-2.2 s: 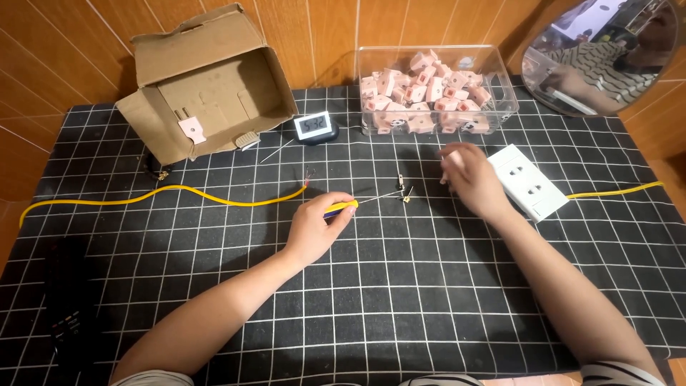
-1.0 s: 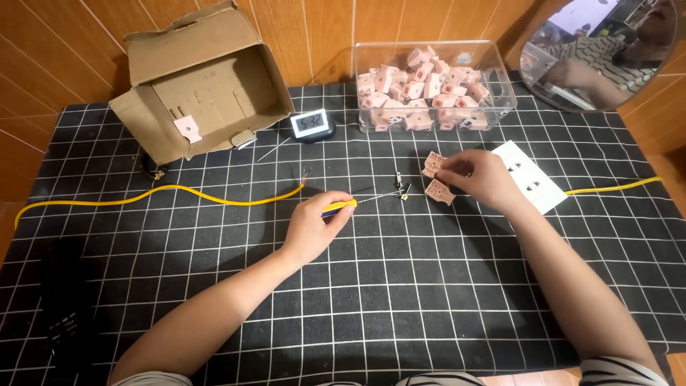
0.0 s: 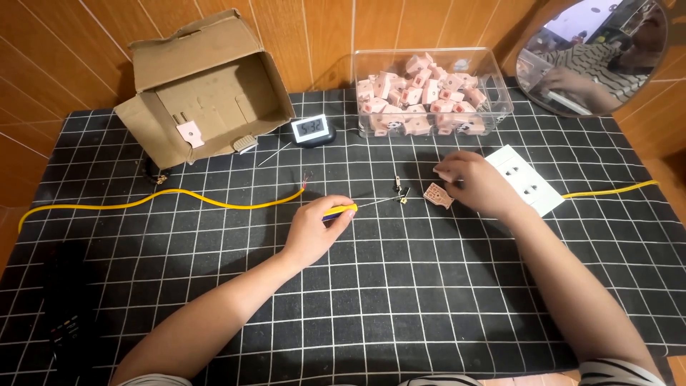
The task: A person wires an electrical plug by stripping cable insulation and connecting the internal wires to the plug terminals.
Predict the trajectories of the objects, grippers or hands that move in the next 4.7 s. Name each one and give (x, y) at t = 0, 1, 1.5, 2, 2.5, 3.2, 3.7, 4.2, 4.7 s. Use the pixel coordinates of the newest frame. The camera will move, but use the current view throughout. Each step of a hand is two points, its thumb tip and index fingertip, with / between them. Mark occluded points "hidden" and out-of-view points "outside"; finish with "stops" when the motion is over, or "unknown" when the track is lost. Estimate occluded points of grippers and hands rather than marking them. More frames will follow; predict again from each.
yellow and blue screwdriver: (349, 208) (350, 208) (350, 207) (350, 205) (343, 194) stops
pink plug shell half: (438, 196) (445, 171) (452, 169) stops
metal plug pin with terminal: (398, 184) (398, 184) (398, 184) (398, 184) (398, 184) (398, 184) (397, 174) (400, 168) (400, 168)
left hand: (352, 213)/(353, 200) (352, 213)/(353, 200) (353, 212)/(354, 205) (352, 210)/(354, 198) (344, 199)/(345, 188) stops
right hand: (446, 185)/(437, 169) (442, 180)/(449, 163) outside/(419, 361) (576, 367)/(545, 344) (442, 194)/(428, 185) (414, 198)/(412, 195) (404, 173)/(398, 180) (397, 205)/(394, 197) (401, 197)/(399, 190)

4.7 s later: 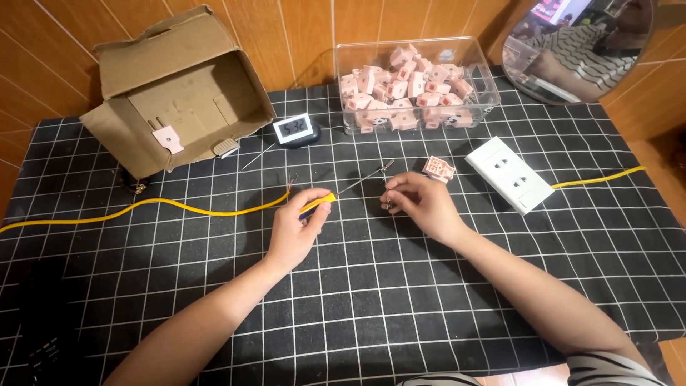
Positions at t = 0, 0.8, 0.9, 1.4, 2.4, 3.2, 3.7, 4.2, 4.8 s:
yellow and blue screwdriver: (328, 198) (328, 200) (328, 200) (330, 203) (334, 210) (335, 210) (337, 213) (336, 213) (333, 208)
metal plug pin with terminal: (386, 204) (391, 184) (394, 182) (400, 176) (397, 186) (392, 191) stops
left hand: (330, 206)/(330, 193) (329, 206)/(329, 192) (330, 207)/(329, 193) (332, 210)/(331, 195) (336, 217)/(338, 203) (331, 215)/(341, 205) (337, 217)/(344, 203) (330, 212)/(335, 201) (334, 210)/(338, 196)
right hand: (388, 196)/(386, 189) (398, 183)/(390, 173) (400, 181)/(392, 170) (400, 180)/(398, 160) (397, 184)/(393, 175) (395, 191)/(391, 184) stops

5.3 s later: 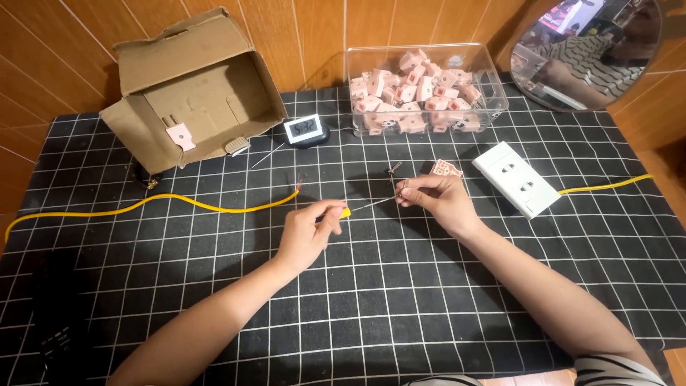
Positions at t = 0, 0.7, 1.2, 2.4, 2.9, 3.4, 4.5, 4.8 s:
metal plug pin with terminal: (399, 193) (399, 187) (398, 193) (390, 206) stops
metal plug pin with terminal: (394, 168) (394, 168) (394, 168) (401, 175) (402, 187) (403, 183) (396, 192) (399, 188)

